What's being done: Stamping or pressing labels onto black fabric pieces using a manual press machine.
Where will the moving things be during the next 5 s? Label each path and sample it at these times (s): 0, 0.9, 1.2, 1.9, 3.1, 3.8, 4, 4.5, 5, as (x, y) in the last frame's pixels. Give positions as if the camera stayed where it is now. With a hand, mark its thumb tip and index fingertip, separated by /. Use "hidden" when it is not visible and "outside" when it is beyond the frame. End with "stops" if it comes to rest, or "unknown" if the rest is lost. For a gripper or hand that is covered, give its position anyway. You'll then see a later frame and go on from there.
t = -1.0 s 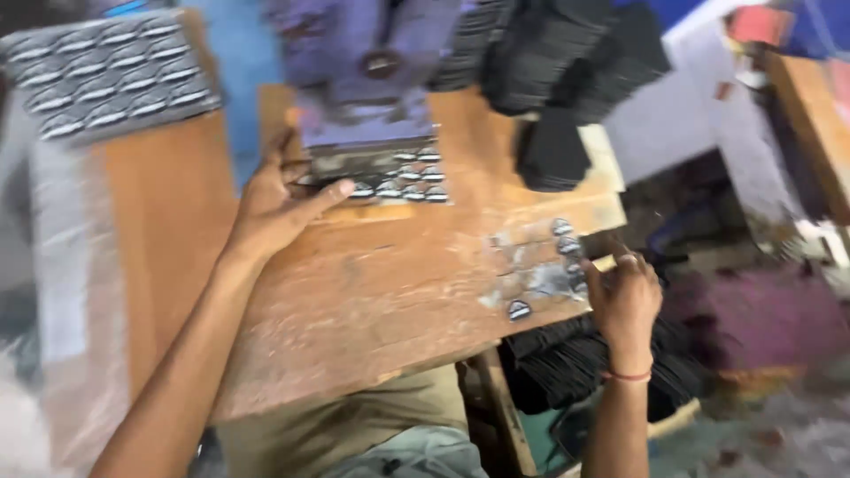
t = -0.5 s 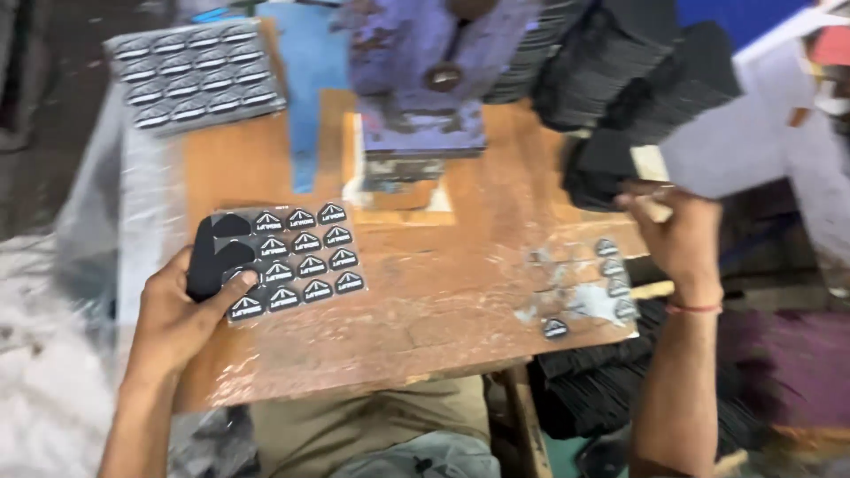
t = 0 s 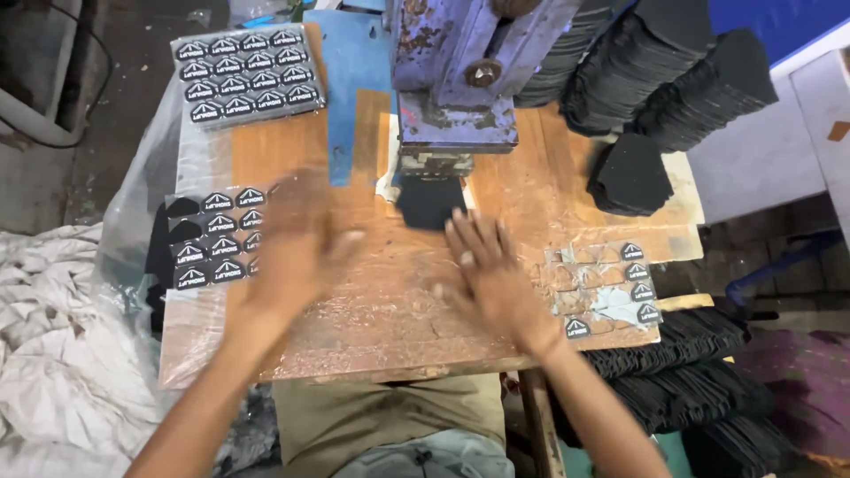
nearly full clear sheet of labels: (236, 236) (236, 236) (236, 236) (236, 236) (250, 228) (400, 283) (369, 337) (480, 295) (563, 263)
black fabric piece: (173, 242) (173, 242) (173, 242) (173, 242) (192, 227) (346, 279) (382, 295) (372, 246) (225, 249)
clear sheet with few labels: (600, 291) (600, 291) (562, 277) (397, 205) (392, 212) stops
black fabric piece: (430, 202) (428, 183) stops
left hand: (353, 233)/(313, 174) (410, 237)/(405, 190) (409, 240)/(405, 193) (398, 228)/(407, 189) (318, 230)/(285, 191) (373, 305)/(351, 250) (354, 279)/(365, 253) (384, 272)/(350, 228) (244, 274)/(173, 235)
right hand: (435, 289)/(451, 226) (604, 276)/(629, 266) (621, 298)/(620, 287) (445, 214)/(450, 192) (494, 272)/(490, 256) (414, 283)/(410, 257) (401, 343)/(395, 319) (415, 413)/(411, 398) (591, 275)/(618, 252)

